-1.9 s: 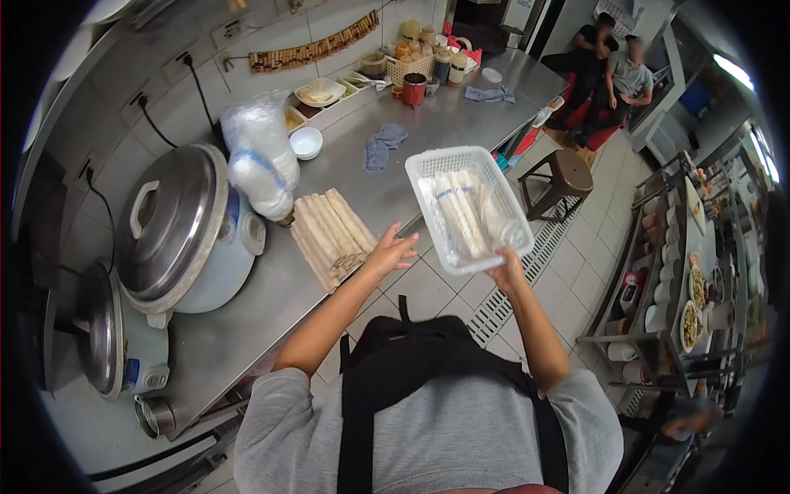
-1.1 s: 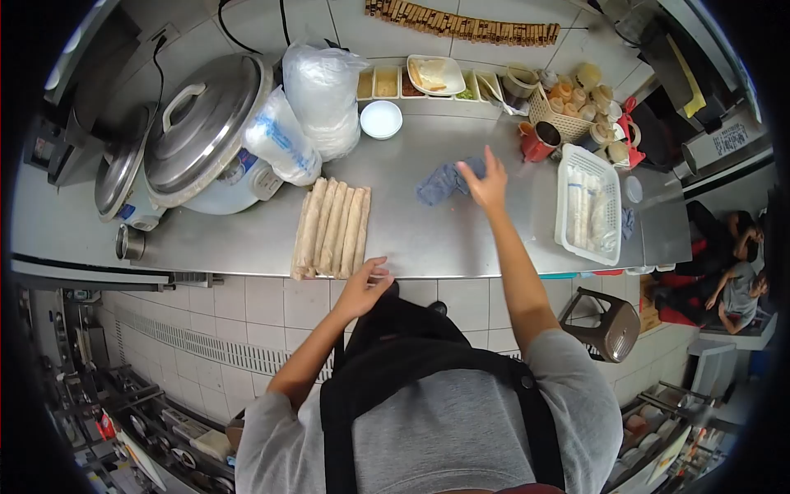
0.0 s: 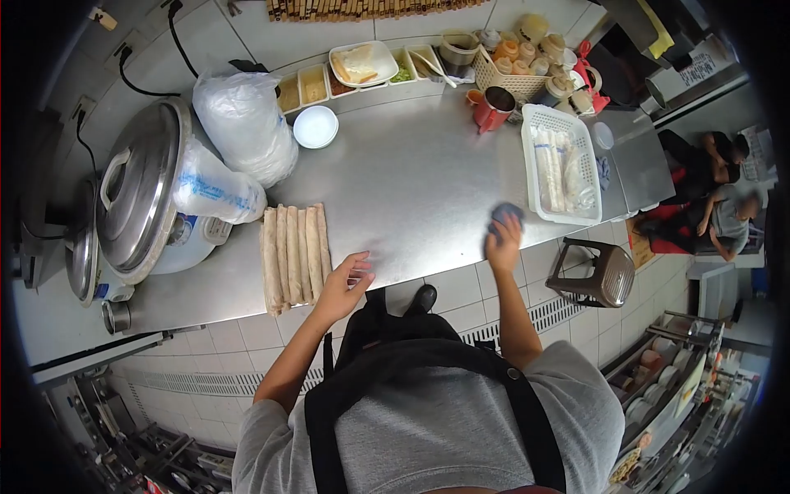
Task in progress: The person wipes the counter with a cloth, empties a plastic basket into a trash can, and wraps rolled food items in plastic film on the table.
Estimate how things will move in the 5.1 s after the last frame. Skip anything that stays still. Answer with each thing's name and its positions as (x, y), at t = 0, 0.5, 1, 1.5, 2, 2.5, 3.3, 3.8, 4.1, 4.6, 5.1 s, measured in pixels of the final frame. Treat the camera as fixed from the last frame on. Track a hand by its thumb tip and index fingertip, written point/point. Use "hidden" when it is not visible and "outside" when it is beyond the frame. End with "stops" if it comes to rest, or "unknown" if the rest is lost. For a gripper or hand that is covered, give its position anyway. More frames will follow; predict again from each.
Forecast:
blue-grey wiping cloth: (506, 220) (358, 227) (519, 220) (437, 253) (616, 231) (593, 191) stops
large pack of clear plastic bags with blue print: hidden hidden hidden hidden (627, 212) (627, 212) (649, 246) (658, 258) (662, 248) (668, 230) (674, 232)
left hand: (371, 277)/(367, 255) (354, 280)/(351, 256) (354, 281)/(354, 257) (419, 258)/(427, 236) (545, 277)/(549, 264) (593, 277)/(594, 267) (597, 279)/(597, 271) (641, 272)/(640, 249) (659, 245)/(654, 232) (655, 217)/(650, 207) (656, 216)/(654, 204)
right hand: (494, 236)/(494, 224) (360, 258)/(352, 250) (500, 230)/(508, 218) (435, 282)/(433, 278) (622, 238)/(629, 233) (632, 222)/(628, 226) (650, 257)/(649, 253) (659, 277)/(660, 266) (667, 277)/(667, 265) (687, 280)/(681, 260) (696, 292)/(689, 267)

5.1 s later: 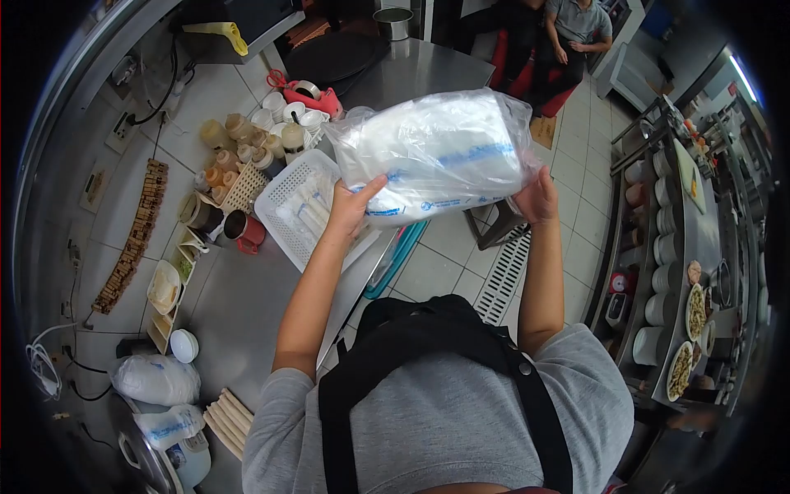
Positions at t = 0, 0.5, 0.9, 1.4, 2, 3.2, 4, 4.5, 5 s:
large pack of clear plastic bags with blue print: (433, 156) (497, 230) (527, 245) (509, 242) (508, 243) (511, 237) (495, 162) hidden hidden
left hand: (383, 178)/(379, 166) (478, 226)/(475, 216) (532, 233)/(527, 232) (442, 156)/(440, 163) (464, 164)/(457, 169) (460, 170)/(460, 166) (468, 181)/(460, 175) (468, 230)/(461, 234) (456, 231)/(451, 231)
right hand: (546, 165)/(514, 148) (528, 239)/(518, 232) (539, 251)/(528, 248) (521, 244)/(511, 240) (520, 245)/(509, 243) (522, 238)/(512, 237) (503, 166)/(495, 165) (432, 139)/(426, 142) (414, 154)/(410, 150)

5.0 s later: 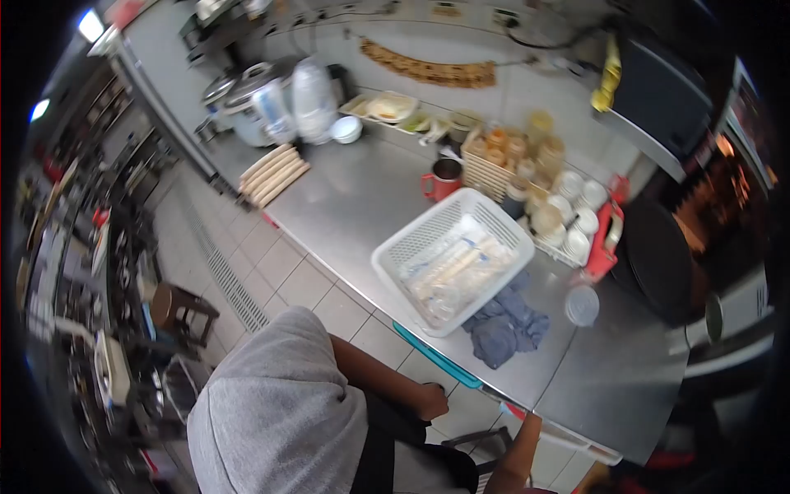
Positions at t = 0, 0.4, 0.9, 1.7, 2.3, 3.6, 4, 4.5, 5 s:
white perforated plastic basket: (452, 261) (452, 261) (452, 261) (414, 240) (286, 121) stops
crumpled plastic bag of roll pieces: hidden hidden hidden (463, 274) (432, 250) (479, 302) stops
plastic-wrapped bundle of rolls: (447, 268) (447, 268) (447, 268) (447, 268) hidden (437, 252) (439, 256) (430, 260) (426, 261)
left hand: (428, 415)/(431, 410) (398, 417)/(405, 405) (327, 379)/(340, 363) (336, 279)/(350, 274) (399, 222)/(419, 221) (402, 270)/(414, 269) (405, 264)/(406, 267) (403, 273)/(400, 277) (400, 270)/(392, 266)
right hand: (542, 375)/(549, 370) (541, 399)/(551, 391) (440, 422)/(445, 425) (436, 287)/(460, 291) (413, 251)/(435, 248) (409, 267)/(419, 282) (417, 275)/(417, 287) (414, 275)/(407, 292) (418, 277)/(407, 293)

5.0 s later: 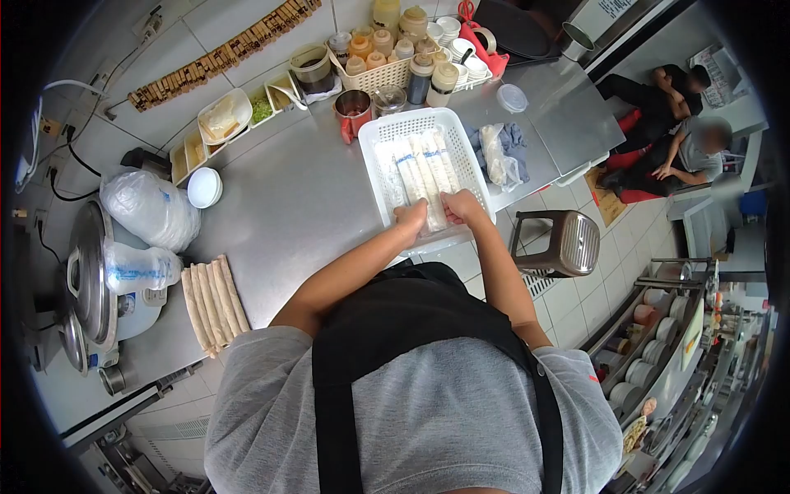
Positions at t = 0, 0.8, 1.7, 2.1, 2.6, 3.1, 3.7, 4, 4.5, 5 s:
white perforated plastic basket: (426, 177) (426, 177) (426, 177) (426, 177) (426, 177) (426, 177) (426, 177) (426, 177) (426, 177) (418, 193)
plastic-wrapped bundle of rolls: (417, 179) (422, 178) (332, 178) (318, 158) (324, 155) stops
plastic-wrapped bundle of rolls: (441, 164) (441, 164) (441, 164) (436, 164) (432, 158) (438, 165) (435, 178) (422, 171) (305, 193) (301, 161)
clear plastic liner sheet: hidden hidden (381, 176) (381, 176) (381, 176) (381, 176) (381, 176) (381, 176) (381, 176) (404, 206)
left hand: (425, 202)/(400, 213) (410, 173)/(414, 192) (336, 179)/(347, 180) (324, 160)/(322, 162) (398, 166)/(376, 133) (434, 169)/(438, 182) (452, 179)/(443, 182) (436, 185)/(413, 173) (324, 199)/(307, 184) (311, 170)/(285, 167)
right hand: (439, 192)/(445, 209) (429, 181)/(425, 194) (446, 194)/(457, 197) (432, 203)/(455, 199) (438, 201)/(460, 189) (426, 205)/(466, 187) (453, 195)/(450, 185) (456, 200)/(452, 195) (435, 230)/(443, 203) (468, 243)/(456, 241)

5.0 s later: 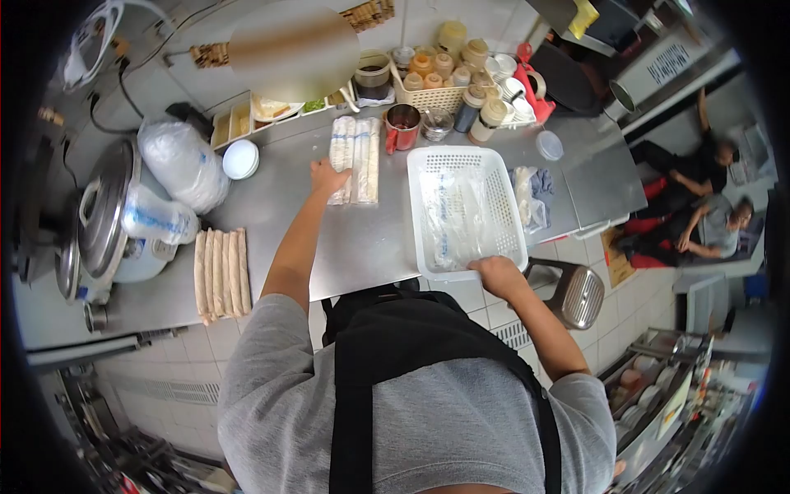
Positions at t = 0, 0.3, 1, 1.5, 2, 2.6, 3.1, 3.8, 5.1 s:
white perforated plastic basket: (465, 211) (423, 232) outside outside outside outside outside outside outside
clear plastic liner sheet: (454, 219) (328, 316) outside hidden hidden hidden hidden outside hidden
left hand: (350, 170)/(324, 161) (339, 185)/(312, 174) (344, 447)/(343, 449) (455, 472)/(464, 467) (457, 462)/(464, 453) (424, 485)/(430, 479) outside outside/(407, 490) outside
right hand: (483, 272)/(473, 269) (509, 278)/(489, 276) outside outside outside outside outside outside outside

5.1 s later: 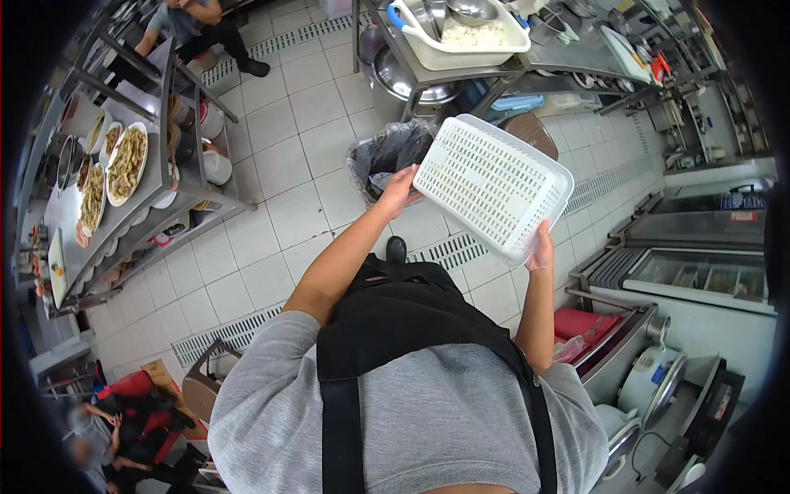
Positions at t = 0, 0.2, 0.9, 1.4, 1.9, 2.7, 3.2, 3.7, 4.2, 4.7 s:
white perforated plastic basket: (492, 186) (497, 179) (514, 154) (510, 141) (449, 166) (434, 134) (491, 186) (481, 328) outside outside
clear plastic liner sheet: hidden hidden hidden (504, 144) (517, 131) hidden hidden hidden hidden hidden
left hand: (414, 166)/(425, 170) (422, 155)/(430, 157) (455, 126)/(469, 134) (423, 107)/(439, 134) (415, 158)/(421, 151) (396, 125)/(387, 141) (436, 131)/(421, 148) (449, 205)/(433, 208) (462, 390)/(488, 398) outside
right hand: (543, 221)/(530, 208) (545, 211)/(531, 199) (569, 179)/(546, 169) (506, 189)/(502, 178) (535, 128)/(549, 142) (439, 160)/(446, 156) (521, 223)/(505, 223) (498, 344)/(486, 345) outside outside

